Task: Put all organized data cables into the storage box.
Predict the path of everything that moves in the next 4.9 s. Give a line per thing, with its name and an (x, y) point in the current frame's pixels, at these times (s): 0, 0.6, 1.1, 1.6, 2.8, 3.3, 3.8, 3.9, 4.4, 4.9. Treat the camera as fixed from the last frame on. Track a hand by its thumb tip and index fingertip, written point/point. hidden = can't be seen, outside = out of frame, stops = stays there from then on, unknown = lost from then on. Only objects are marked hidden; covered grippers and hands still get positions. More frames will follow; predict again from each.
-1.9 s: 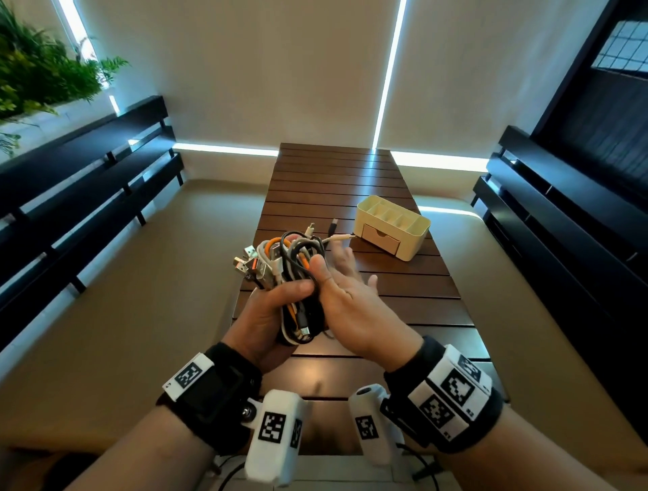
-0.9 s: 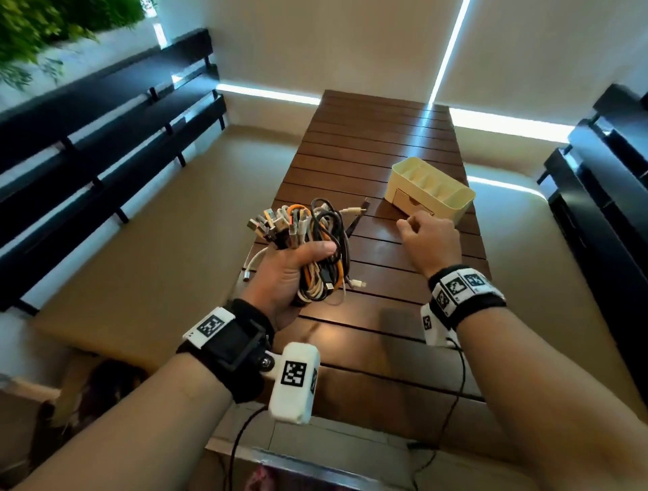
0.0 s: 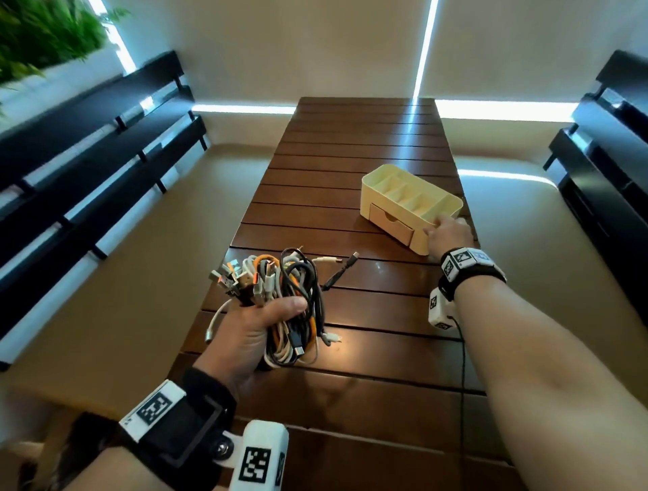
bundle of data cables: (283, 299) (235, 353) (168, 396) (166, 392) (162, 364) (158, 355) (157, 364) (154, 366) (152, 363) (170, 358)
pale yellow compartment storage box: (409, 207) (341, 334) (297, 349) (282, 376) (273, 343) (265, 349) (297, 341) (303, 334) (315, 302) (315, 302)
small peach plastic drawer: (391, 225) (334, 360) (312, 372) (316, 368) (300, 362) (291, 387) (297, 396) (297, 396) (295, 388) (298, 387)
left hand: (302, 311)/(308, 290) (264, 369)/(266, 346) (179, 420)/(207, 373) (163, 427)/(217, 367) (153, 395)/(211, 344) (150, 379)/(210, 331) (151, 386)/(209, 337) (157, 393)/(203, 344) (149, 379)/(194, 341) (194, 373)/(207, 350)
right hand: (428, 227)/(434, 229) (390, 364)/(401, 344) (348, 360)/(331, 335) (331, 394)/(326, 365) (296, 373)/(314, 371) (305, 407)/(306, 402) (332, 371)/(335, 350) (339, 361)/(345, 353) (317, 399)/(325, 369) (311, 434)/(331, 362)

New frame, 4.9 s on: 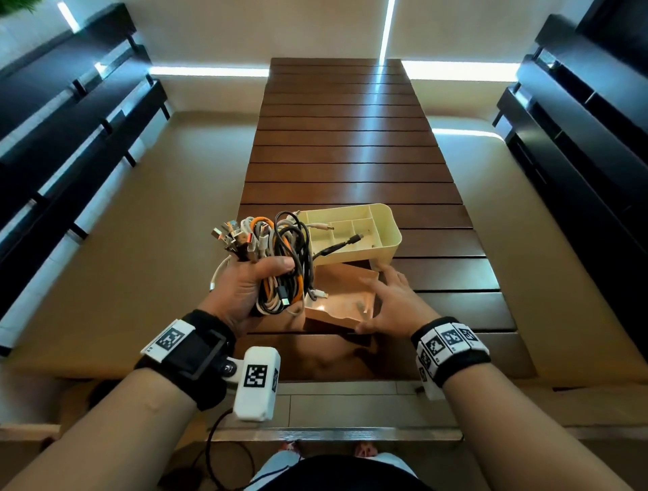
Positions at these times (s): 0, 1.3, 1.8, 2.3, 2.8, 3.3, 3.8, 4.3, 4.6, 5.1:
bundle of data cables: (273, 258) (368, 294) (351, 290) (344, 290) (345, 291) (338, 290) (337, 285) (340, 279) stops
small peach plastic drawer: (340, 297) (355, 294) (348, 294) (341, 296) (342, 295) (340, 295) (338, 291) (342, 286) stops
left hand: (297, 264)/(297, 252) (358, 305)/(369, 265) (357, 308)/(360, 243) (349, 334)/(344, 270) (335, 298)/(344, 265) (339, 311)/(341, 282) (323, 297)/(335, 273) (330, 297)/(340, 273) (328, 290)/(335, 274) (326, 289)/(322, 289)
right hand: (356, 327)/(360, 278) (377, 325)/(374, 305) (353, 313)/(357, 272) (350, 304)/(348, 280) (347, 304)/(351, 276) (347, 311)/(341, 289) (338, 289)/(332, 287) (342, 303)/(337, 281) (335, 296)/(344, 289) (337, 299)/(340, 286)

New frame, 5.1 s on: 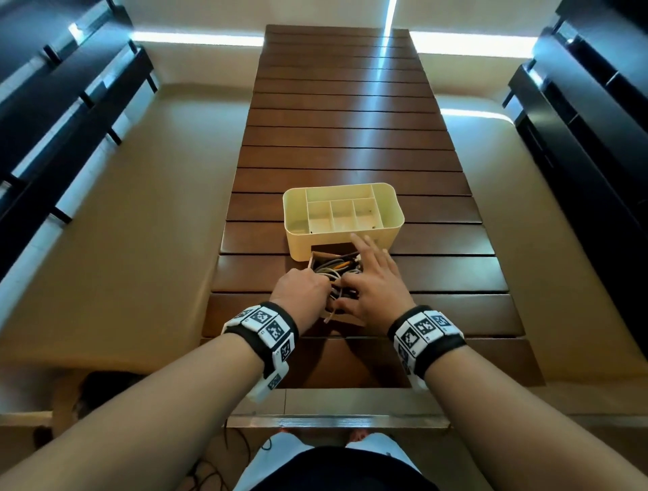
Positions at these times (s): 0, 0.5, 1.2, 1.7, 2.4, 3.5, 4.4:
bundle of data cables: (337, 278) (338, 291) (336, 297) (346, 295) (344, 294) (348, 292) (358, 277)
small peach plastic drawer: (339, 286) (340, 293) (337, 294) (342, 294) (341, 294) (342, 290) (353, 282)
left hand: (324, 291)/(319, 290) (333, 300)/(345, 260) (331, 302)/(345, 272) (329, 296)/(346, 272) (331, 297)/(347, 270) (339, 290)/(348, 263) (348, 278)/(353, 261)
right hand: (336, 302)/(339, 288) (339, 302)/(343, 289) (338, 287)/(345, 279) (371, 249)/(380, 228) (357, 274)/(356, 276) (355, 272)/(358, 251) (371, 298)/(366, 279)

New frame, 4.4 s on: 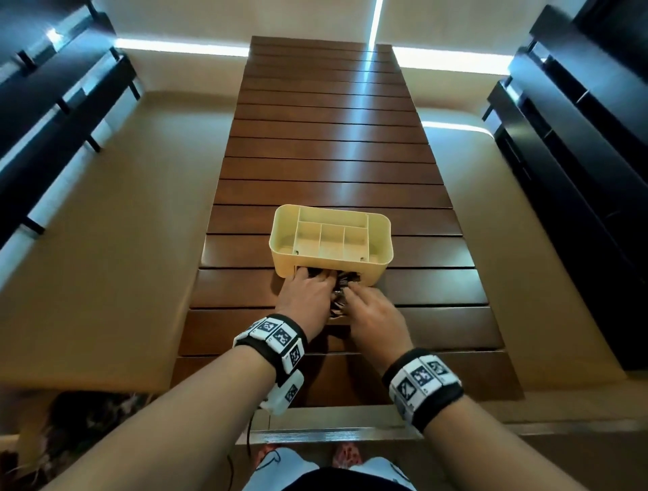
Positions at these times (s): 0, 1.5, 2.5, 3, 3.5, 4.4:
bundle of data cables: (339, 292) (323, 293) (315, 284) (314, 289) (318, 285) (321, 287)
small peach plastic drawer: (334, 297) (320, 297) stops
left hand: (329, 293)/(335, 275) (327, 291)/(332, 269) (320, 334)/(314, 290) (315, 324)/(305, 279) (320, 329)/(310, 282) (341, 344)/(330, 291)
right hand: (352, 313)/(347, 294) (330, 307)/(331, 280) (323, 304)/(329, 297) (322, 304)/(328, 297) (320, 304)/(323, 280) (349, 261)/(340, 253)

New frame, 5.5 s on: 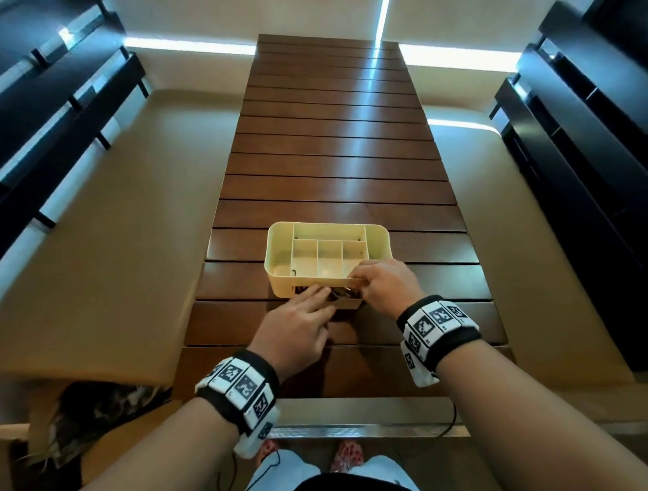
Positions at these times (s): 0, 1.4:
left hand: (325, 329)/(336, 307) (305, 288)/(316, 226)
right hand: (356, 278)/(346, 280) (351, 294)/(348, 254)

